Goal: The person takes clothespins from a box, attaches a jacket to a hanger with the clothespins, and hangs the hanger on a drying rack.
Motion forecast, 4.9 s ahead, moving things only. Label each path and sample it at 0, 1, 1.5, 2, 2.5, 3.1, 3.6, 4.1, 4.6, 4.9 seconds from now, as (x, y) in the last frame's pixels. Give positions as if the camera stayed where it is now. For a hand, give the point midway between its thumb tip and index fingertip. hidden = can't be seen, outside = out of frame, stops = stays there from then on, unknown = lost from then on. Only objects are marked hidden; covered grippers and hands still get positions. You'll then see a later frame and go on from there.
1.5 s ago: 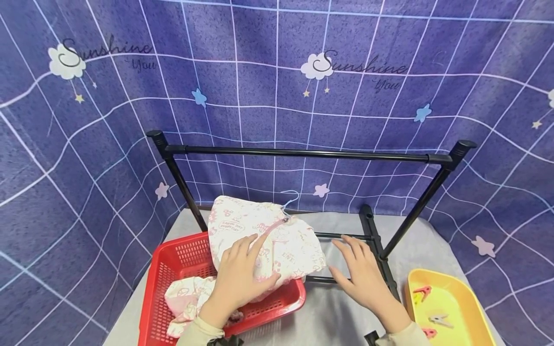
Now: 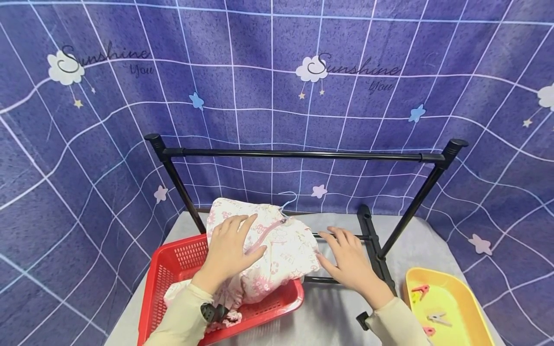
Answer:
left hand: (254, 231) (249, 221) (248, 218) (249, 216) (249, 215) (246, 217) (239, 222) (236, 223) stops
right hand: (313, 245) (309, 245) (308, 244) (304, 243) stops

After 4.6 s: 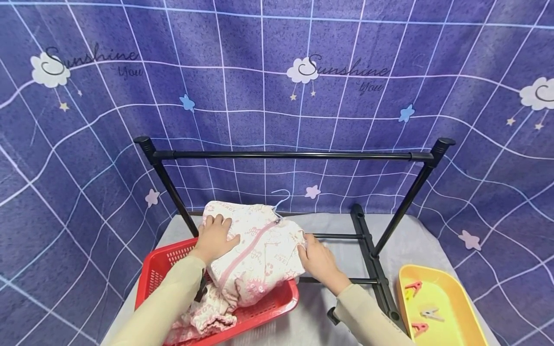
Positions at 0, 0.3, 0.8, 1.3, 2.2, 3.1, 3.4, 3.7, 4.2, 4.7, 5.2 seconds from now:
red plastic laundry basket: (209, 295) (209, 295) (209, 295) (209, 295) (209, 295) (209, 295) (209, 295) (213, 299) (223, 300) (227, 302) (231, 304)
left hand: (229, 228) (229, 229) (228, 226) (225, 224) (228, 209) (224, 209) (222, 211) stops
right hand: (296, 241) (297, 239) (296, 236) (295, 235) (293, 239) (292, 243) (294, 242) (296, 241) (302, 236) (305, 236) (307, 236)

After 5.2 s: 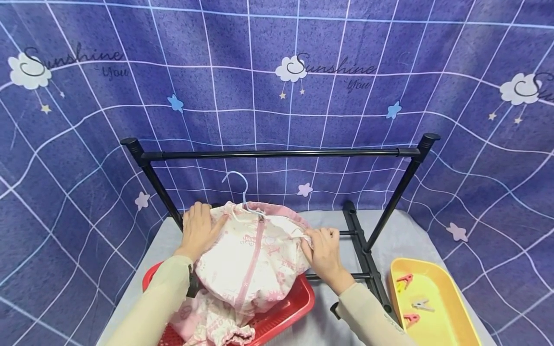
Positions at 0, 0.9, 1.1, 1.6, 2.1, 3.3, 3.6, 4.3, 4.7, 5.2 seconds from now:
white and pink jacket on a blue hanger: (250, 259) (252, 262) (253, 262) (254, 264) (254, 267) (256, 269) stops
red plastic laundry basket: (224, 305) (231, 307) (233, 308) (236, 310) (240, 311) (245, 313) (246, 312) stops
left hand: (213, 215) (212, 217) (213, 216) (213, 218) (212, 220) (206, 223) (204, 222) (200, 224) stops
right hand: (299, 234) (303, 234) (304, 234) (306, 235) (307, 233) (311, 234) (313, 234) (314, 233) (317, 233) (319, 232)

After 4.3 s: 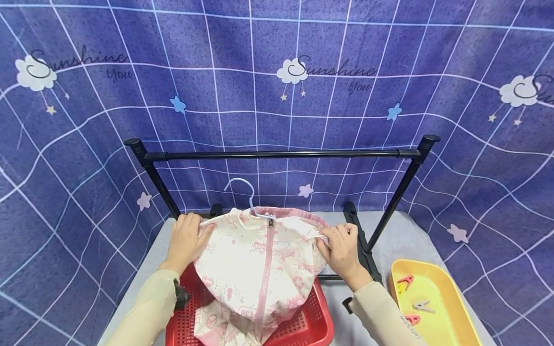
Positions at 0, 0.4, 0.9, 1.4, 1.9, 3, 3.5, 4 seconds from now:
white and pink jacket on a blue hanger: (259, 270) (261, 269) (261, 270) (263, 269) (265, 269) (268, 270) stops
left hand: (202, 224) (201, 224) (199, 225) (197, 230) (196, 232) (199, 235) stops
right hand: (315, 233) (318, 233) (320, 232) (322, 231) (325, 230) (330, 231) stops

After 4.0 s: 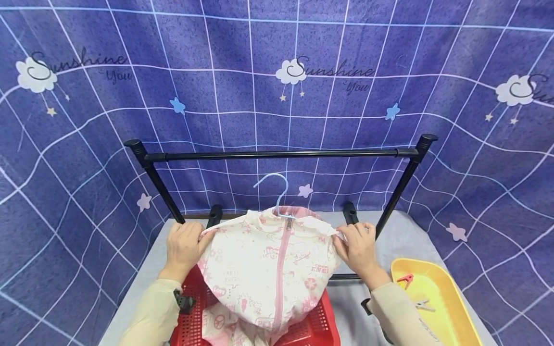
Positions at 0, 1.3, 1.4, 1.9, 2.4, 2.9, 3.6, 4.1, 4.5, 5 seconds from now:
right hand: (332, 231) (384, 237) (388, 237) (397, 241) (396, 256) (400, 267) (405, 276) (408, 281) (405, 285) (409, 297)

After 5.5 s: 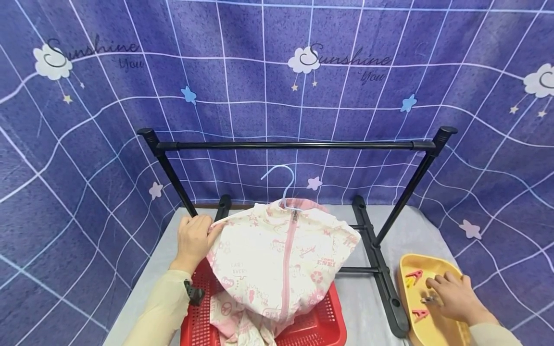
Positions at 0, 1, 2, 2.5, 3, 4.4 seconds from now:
gray clothespin: (430, 300) (430, 300) (430, 300) (430, 299) (431, 296) (439, 285)
right hand: (425, 297) (423, 299) (424, 301) (423, 301) (426, 300) (434, 287)

